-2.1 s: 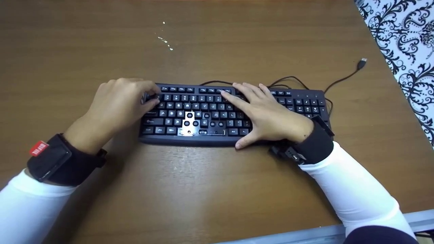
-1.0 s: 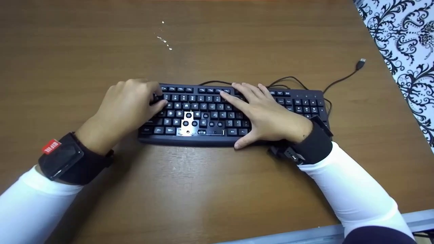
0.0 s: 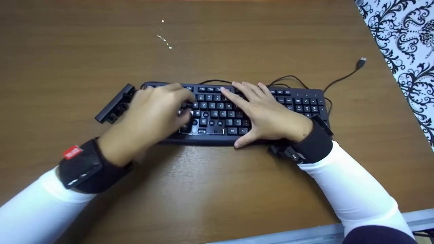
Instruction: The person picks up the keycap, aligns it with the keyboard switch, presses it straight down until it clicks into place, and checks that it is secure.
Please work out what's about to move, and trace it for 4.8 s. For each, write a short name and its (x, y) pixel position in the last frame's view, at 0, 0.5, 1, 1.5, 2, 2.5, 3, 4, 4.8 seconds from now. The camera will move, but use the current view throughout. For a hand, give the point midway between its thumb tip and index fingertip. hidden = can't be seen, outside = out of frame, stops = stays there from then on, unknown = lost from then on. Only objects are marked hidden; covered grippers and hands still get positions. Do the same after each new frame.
small black keycap: (186, 106) (199, 112) (212, 117) (223, 122) (223, 123) (223, 122) hidden hidden (221, 123)
left hand: (192, 107) (221, 122) (224, 126) (224, 125) (223, 125) (224, 125) (222, 123) (218, 121) (141, 101)

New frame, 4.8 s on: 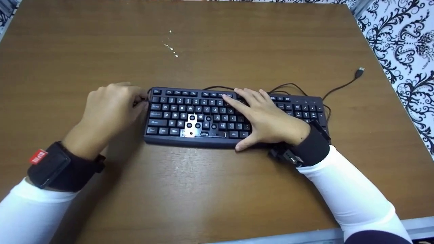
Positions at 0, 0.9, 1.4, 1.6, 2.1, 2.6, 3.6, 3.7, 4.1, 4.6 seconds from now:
small black keycap: hidden (136, 100) (135, 99) (138, 95) (156, 103) (163, 105) (163, 110) (163, 109) (166, 108) (185, 110)
left hand: (147, 103) (138, 105) (137, 103) (142, 98) (160, 104) (164, 107) (168, 112) (169, 112) (168, 110) (189, 113)

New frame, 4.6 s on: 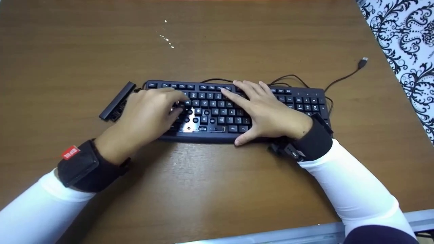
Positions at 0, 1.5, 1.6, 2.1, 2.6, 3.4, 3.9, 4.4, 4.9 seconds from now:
small black keycap: (182, 104) (205, 113) stops
left hand: (187, 107) (208, 114) (207, 114) (209, 115) (209, 114) (204, 112) (203, 109) (145, 95) (127, 91)

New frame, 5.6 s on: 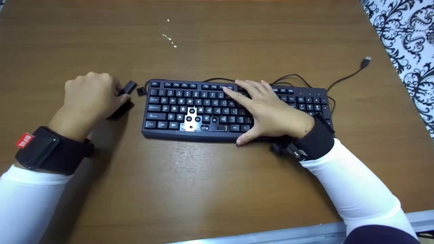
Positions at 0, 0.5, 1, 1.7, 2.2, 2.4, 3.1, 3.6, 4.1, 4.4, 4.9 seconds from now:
long black spacebar keycap: (117, 98) (118, 91) (172, 113) (204, 125) stops
left hand: (126, 96) (130, 94) (182, 115) (210, 128) stops

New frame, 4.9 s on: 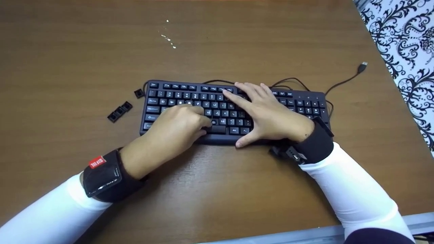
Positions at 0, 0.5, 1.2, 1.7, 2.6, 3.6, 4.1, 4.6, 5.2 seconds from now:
small black keycap: (139, 94) (139, 94) (139, 94) (139, 94) (139, 94) (139, 92) (140, 92) (143, 92) (160, 79)
left hand: (209, 131) (208, 131) (211, 132) (211, 131) (205, 128) (145, 87) (138, 96) (139, 93) (164, 82)

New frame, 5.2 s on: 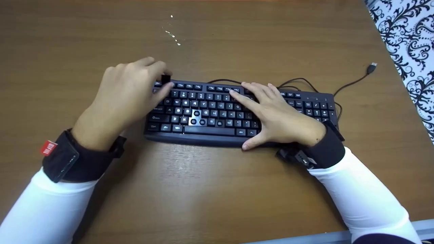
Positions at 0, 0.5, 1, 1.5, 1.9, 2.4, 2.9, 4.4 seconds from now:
small black keycap: (165, 79) (175, 87) (172, 95) (169, 95) (168, 93) (170, 94) (196, 112) (204, 121)
left hand: (170, 82) (182, 89) (177, 99) (172, 97) (174, 96) (176, 98) (199, 115) (206, 121)

